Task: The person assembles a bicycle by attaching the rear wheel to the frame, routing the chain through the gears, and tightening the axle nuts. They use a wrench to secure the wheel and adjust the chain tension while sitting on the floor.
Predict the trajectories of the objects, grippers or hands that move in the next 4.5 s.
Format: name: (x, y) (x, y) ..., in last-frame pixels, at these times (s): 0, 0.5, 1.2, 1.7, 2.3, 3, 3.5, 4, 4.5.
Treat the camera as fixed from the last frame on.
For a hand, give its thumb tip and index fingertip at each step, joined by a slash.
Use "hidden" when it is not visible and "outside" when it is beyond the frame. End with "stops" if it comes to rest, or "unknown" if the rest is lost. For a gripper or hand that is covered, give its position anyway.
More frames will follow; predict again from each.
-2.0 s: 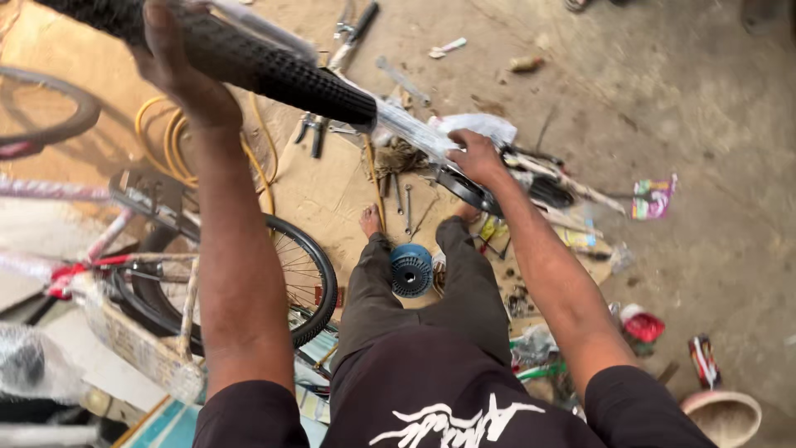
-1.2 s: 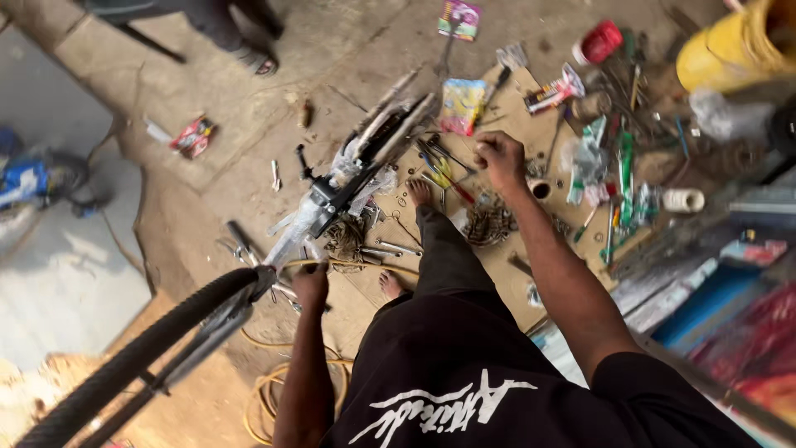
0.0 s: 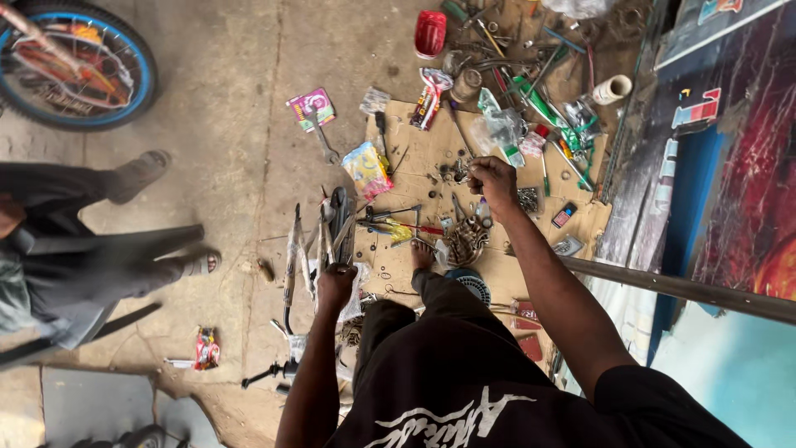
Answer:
spoked rear wheel with black tyre: outside outside outside outside outside outside outside outside (400, 26)
left hand: (359, 261)/(349, 259) (344, 166)/(338, 167) outside outside outside outside outside outside outside
right hand: (469, 161)/(466, 156) (496, 121)/(493, 120) outside outside outside unknown

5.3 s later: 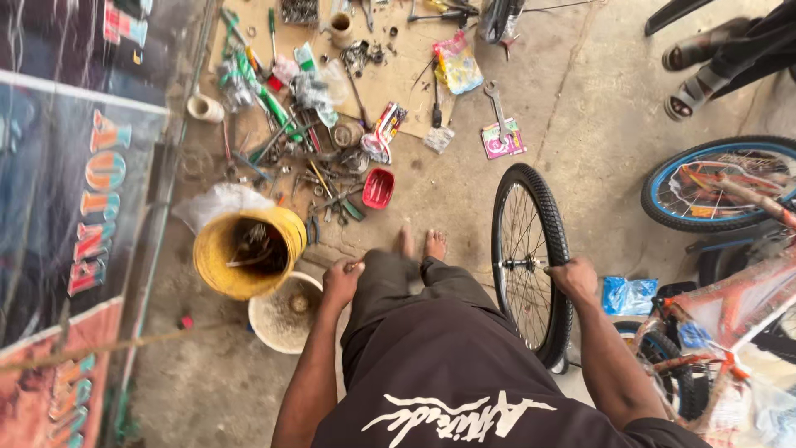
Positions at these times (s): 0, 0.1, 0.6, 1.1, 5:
partly wrapped bicycle frame: (501, 19) (501, 19) (501, 19) (501, 19) outside
spoked rear wheel with black tyre: (529, 264) (531, 247) (533, 140) (529, 71) hidden
left hand: (362, 263)/(355, 262) (364, 240)/(357, 237) (361, 99)/(350, 98) outside/(358, 1) outside
right hand: (545, 267)/(563, 270) (545, 259)/(564, 263) (542, 190)/(560, 199) (527, 105)/(540, 124) unknown

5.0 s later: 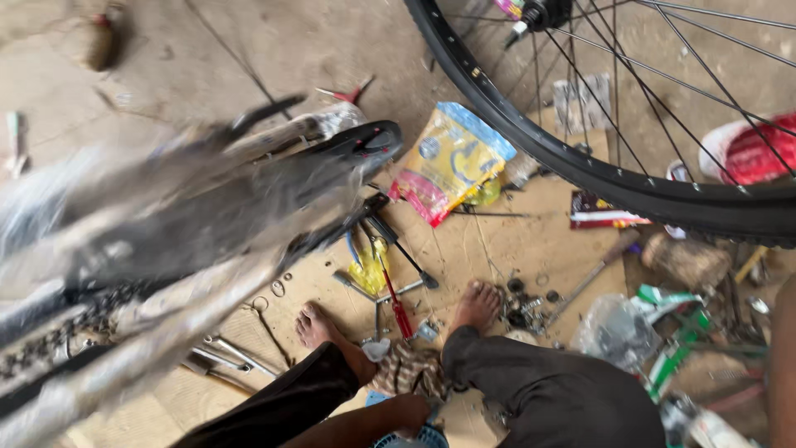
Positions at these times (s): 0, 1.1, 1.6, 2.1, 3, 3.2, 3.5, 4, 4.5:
partly wrapped bicycle frame: (137, 243) outside outside (40, 143) (41, 95) (44, 87) (30, 82) (36, 58) (44, 70)
spoked rear wheel with black tyre: hidden hidden outside (536, 35) (574, 9) stops
left hand: (418, 440)/(422, 425) (339, 251)/(310, 235) (323, 221)/(291, 204) (288, 189)/(263, 157) (291, 281)/(206, 202) (300, 277)/(233, 188) (307, 251)/(255, 169) (312, 200)/(244, 139) (321, 208)/(264, 150)

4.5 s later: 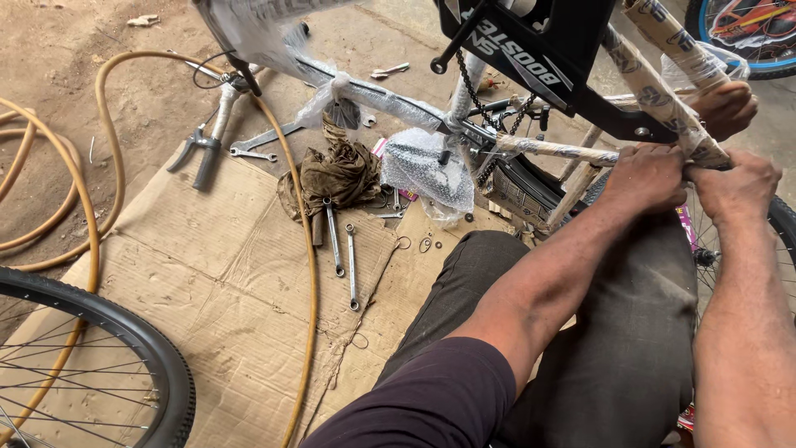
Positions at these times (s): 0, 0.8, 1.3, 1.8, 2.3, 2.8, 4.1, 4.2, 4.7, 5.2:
partly wrapped bicycle frame: (485, 81) (475, 79) (472, 80) (449, 83) (456, 86) (451, 81) (494, 67) stops
bicycle chain: (479, 102) (479, 102) (479, 102) (479, 102) (479, 102) (479, 102) (588, 65) (580, 66) (536, 71) (485, 43)
left hand: (687, 180)/(685, 150) (697, 191)/(681, 169) (656, 191)/(643, 184) (640, 203)/(630, 194) (651, 213)/(638, 197) (499, 146)/(482, 121) outside outside (423, 99)/(422, 107) (487, 123)/(488, 123)
right hand: (686, 162)/(700, 164) outside (540, 433)/(545, 427) (773, 130)/(760, 113) (747, 148)/(737, 140) (716, 132)/(705, 140) (664, 146)/(664, 144) (664, 153)/(662, 144) (642, 143)/(620, 128) (624, 152)/(614, 143)

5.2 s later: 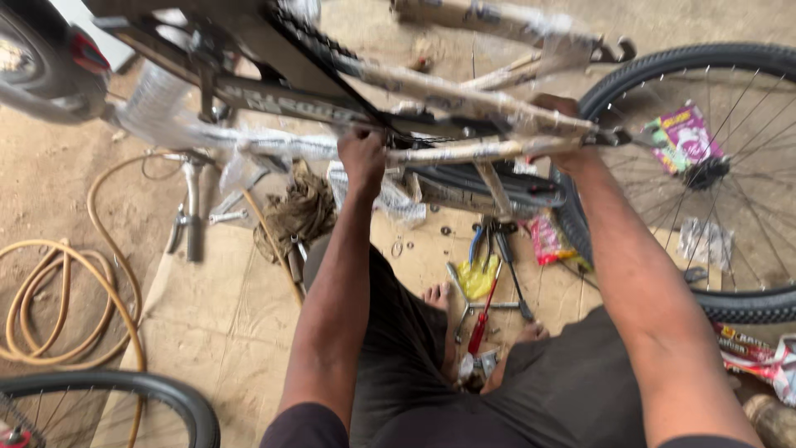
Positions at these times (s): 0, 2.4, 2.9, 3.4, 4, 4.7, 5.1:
bicycle chain: (342, 56) (442, 72) (445, 74) (441, 71) (446, 76) (448, 65) (494, 101)
left hand: (380, 128)/(384, 126) (195, 112)/(193, 101) outside (241, 129)/(247, 132) outside outside (481, 97)/(484, 75)
right hand: (520, 111)/(512, 102) (609, 155)/(608, 131) (613, 156)/(612, 133) (608, 154)/(607, 131) (614, 157)/(617, 134) (608, 152)/(618, 131) (604, 145)/(616, 130)

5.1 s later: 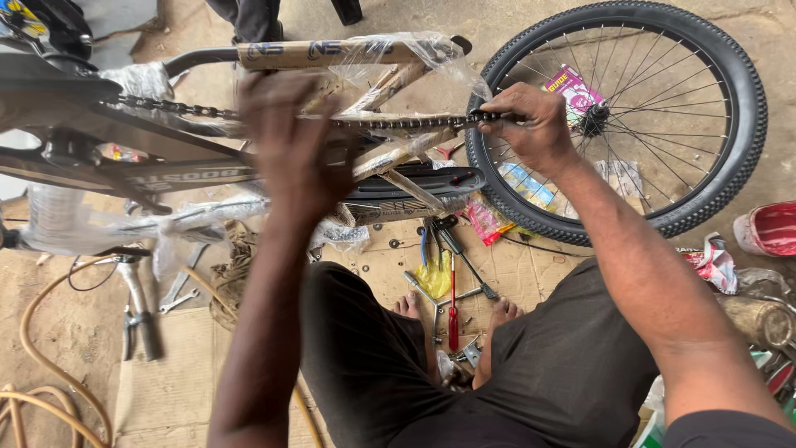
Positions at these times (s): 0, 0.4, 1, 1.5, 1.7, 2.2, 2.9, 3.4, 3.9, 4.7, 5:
partly wrapped bicycle frame: (199, 172) (199, 172) (199, 172) (199, 172) (199, 172) (199, 172) (280, 179) (286, 126) (262, 113) stops
spoked rear wheel with black tyre: (603, 119) (603, 119) (603, 119) (603, 119) (603, 119) (603, 119) (602, 85) (659, 38) (585, 137) (494, 179) (483, 184)
bicycle chain: (354, 123) (288, 119) (331, 137) (331, 137) (331, 137) (331, 137) (357, 191) (324, 108) (296, 118) stops
clear plastic wrap piece: (429, 62) (429, 62) (415, 69) (402, 3) (395, 44) hidden hidden hidden hidden hidden hidden
left hand: (347, 122)/(341, 103) (399, 129)/(405, 113) (377, 57)/(368, 3) (344, 53)/(358, 22) (352, 62)/(364, 61) (351, 57)/(368, 36) (467, 216)/(466, 204) (426, 106)/(431, 95) (503, 125)/(495, 124) (496, 165)/(490, 165) (494, 178)/(487, 179)
right hand: (478, 127)/(482, 112) (470, 140)/(474, 125) (436, 84)/(433, 92) outside (432, 19)/(432, 29) (601, 360)/(611, 371) (690, 229)/(668, 223) (777, 137)/outside (579, 294)/(568, 261) (537, 206)/(541, 171) (539, 232)/(547, 214)

